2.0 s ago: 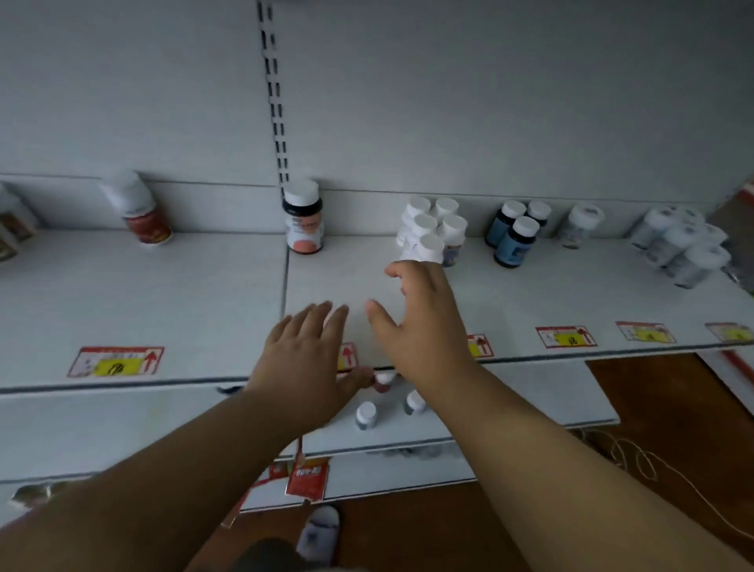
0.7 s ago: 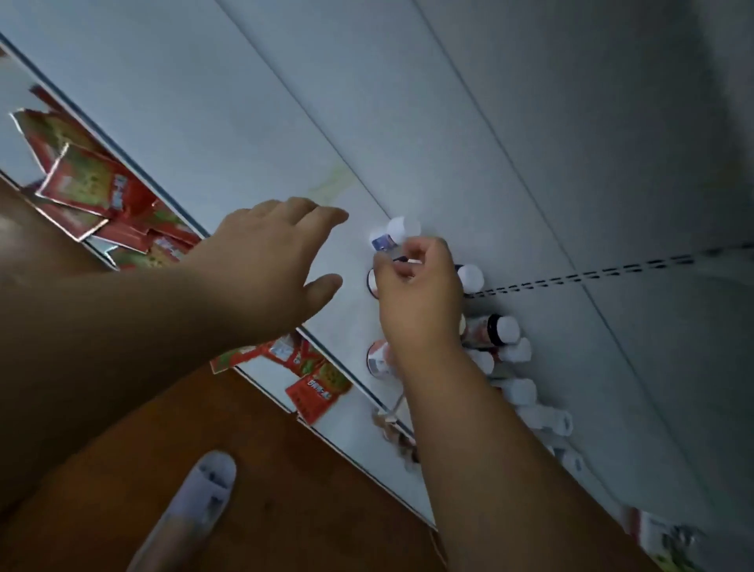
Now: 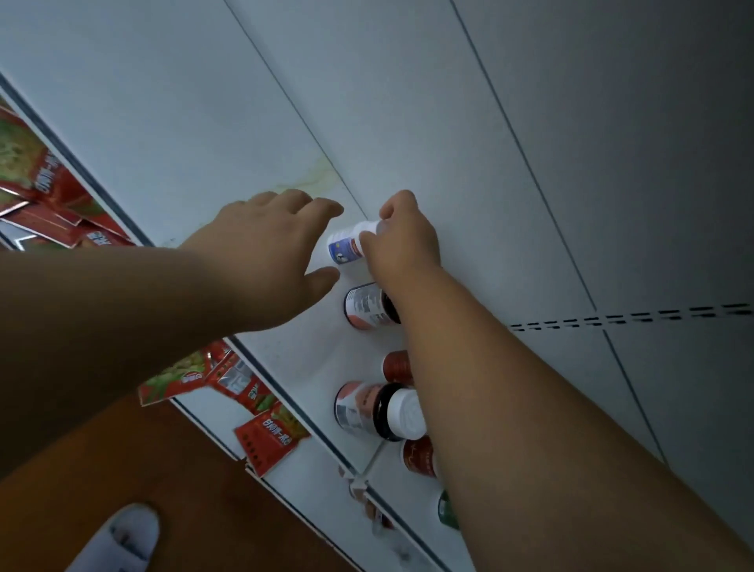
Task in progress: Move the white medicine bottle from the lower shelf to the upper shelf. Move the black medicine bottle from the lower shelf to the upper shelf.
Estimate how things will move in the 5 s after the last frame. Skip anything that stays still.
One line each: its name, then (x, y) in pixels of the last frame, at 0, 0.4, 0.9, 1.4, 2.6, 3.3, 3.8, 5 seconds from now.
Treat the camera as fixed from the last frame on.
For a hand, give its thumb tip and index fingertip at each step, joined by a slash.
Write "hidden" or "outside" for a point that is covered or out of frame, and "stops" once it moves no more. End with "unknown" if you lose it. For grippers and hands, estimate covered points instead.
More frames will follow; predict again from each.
white bottle with blue label: (352, 243) (175, 267) hidden hidden outside outside stops
left hand: (346, 264)/(342, 193) (101, 269)/(141, 165) unknown
right hand: (371, 236)/(383, 218) (248, 200)/(247, 200) unknown

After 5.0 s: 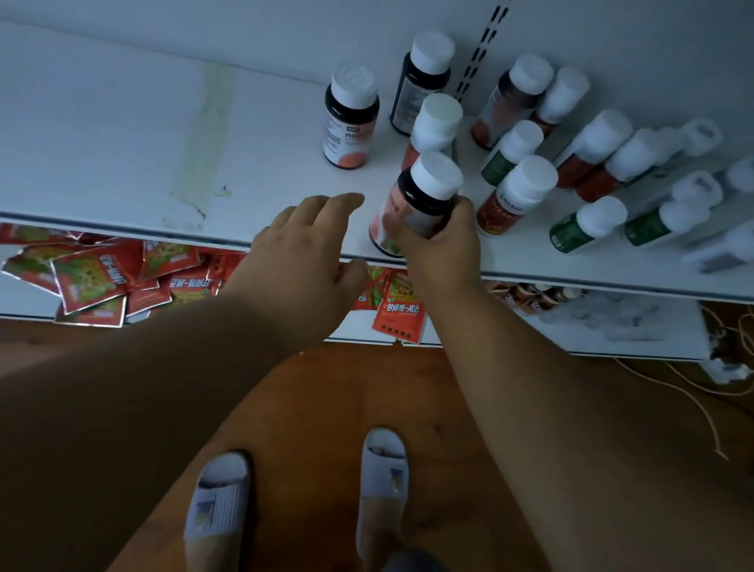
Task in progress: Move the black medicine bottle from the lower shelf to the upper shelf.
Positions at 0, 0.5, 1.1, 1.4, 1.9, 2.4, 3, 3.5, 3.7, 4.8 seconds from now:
black bottle with pink label: (416, 204) hidden hidden hidden hidden outside outside stops
black bottle with pink label: (350, 117) (350, 117) (350, 117) (350, 117) (350, 117) (350, 117) (350, 117) (350, 117) (350, 117) (330, 108)

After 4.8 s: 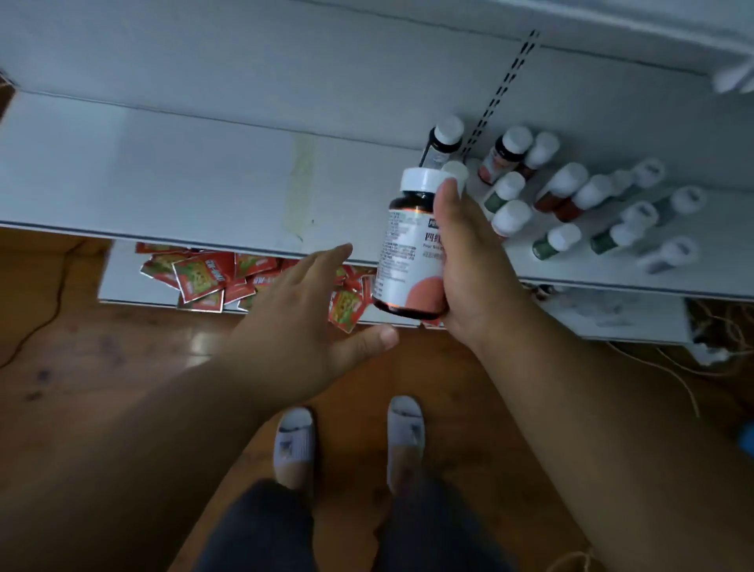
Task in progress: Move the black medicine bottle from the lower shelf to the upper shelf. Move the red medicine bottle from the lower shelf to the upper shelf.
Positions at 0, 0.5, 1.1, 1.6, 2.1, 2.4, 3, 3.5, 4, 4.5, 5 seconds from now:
black bottle with pink label: (416, 245) hidden hidden outside outside outside stops
red bottle with white cap: (455, 175) (455, 175) (455, 175) (455, 175) (455, 175) (455, 175) (455, 175) (455, 175) (446, 189) (426, 252) hidden

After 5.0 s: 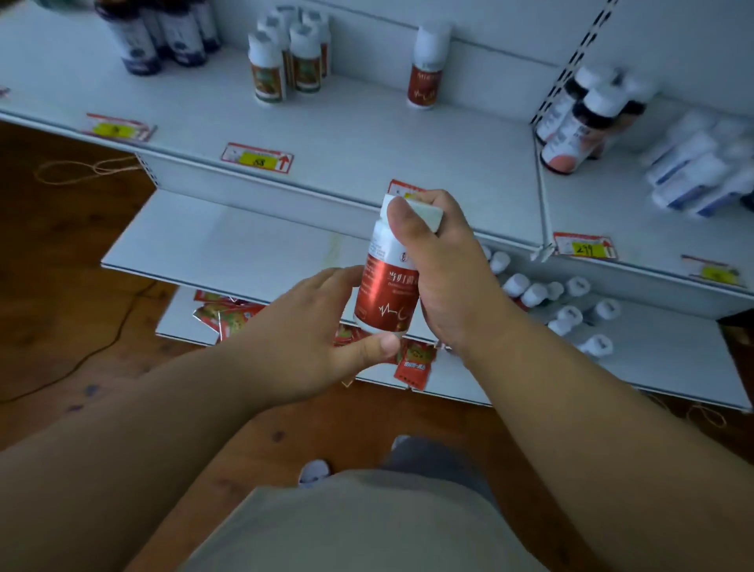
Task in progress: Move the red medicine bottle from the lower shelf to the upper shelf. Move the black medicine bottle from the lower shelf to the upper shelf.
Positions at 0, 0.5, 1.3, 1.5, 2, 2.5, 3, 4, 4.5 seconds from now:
red bottle with white cap: (395, 265) (467, 135) (459, 71) stops
black bottle with pink label: (429, 251) (429, 251) (429, 251) (429, 251) (429, 251) (429, 251) (429, 251) (420, 269) (437, 357)
left hand: (404, 333)/(383, 271) (472, 197)/(436, 145) (433, 88)/(444, 10) (433, 91)/(443, 11) (427, 127)/(430, 51) (436, 306)/(437, 237) (409, 326)/(408, 281) (399, 302)/(394, 270) (413, 415)/(405, 348)
right hand: (378, 202)/(391, 210) (459, 76)/(476, 79) (447, 57)/(473, 45) (452, 56)/(481, 41) (446, 105)/(479, 84) (476, 234)/(491, 214) (430, 297)/(442, 286) (407, 271)/(422, 263) (435, 355)/(434, 336)

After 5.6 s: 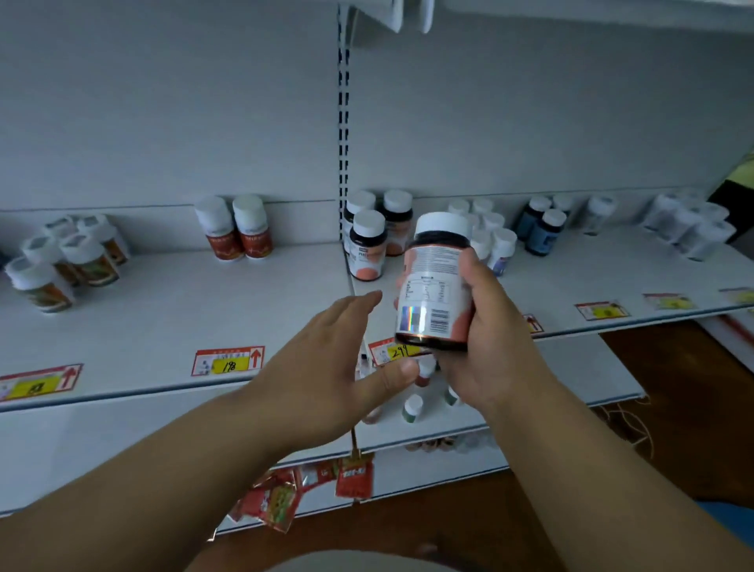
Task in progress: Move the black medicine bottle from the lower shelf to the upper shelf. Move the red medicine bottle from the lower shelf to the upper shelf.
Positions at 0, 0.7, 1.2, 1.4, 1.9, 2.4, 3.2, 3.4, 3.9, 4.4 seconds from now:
black bottle with pink label: (435, 283) (415, 261) (425, 257) (416, 258) (400, 254) stops
red bottle with white cap: (369, 403) (369, 403) (369, 403) (369, 403) (369, 403) (369, 403) (369, 403) (369, 403) (369, 413) (402, 503)
left hand: (417, 365)/(385, 283) (440, 295)/(390, 257) (411, 296)/(392, 250) (403, 291)/(390, 248) (388, 269)/(377, 215) (399, 311)/(387, 253) (399, 482)/(388, 429) (365, 468)/(361, 422) (358, 451)/(346, 415) outside/(367, 500)
right hand: (458, 258)/(416, 261) (427, 233)/(410, 230) (415, 240)/(424, 223) (407, 248)/(423, 224) (399, 248)/(410, 224) (414, 280)/(430, 260) (407, 448)/(417, 435) (379, 432)/(393, 420) (361, 408)/(374, 399) (400, 456)/(381, 439)

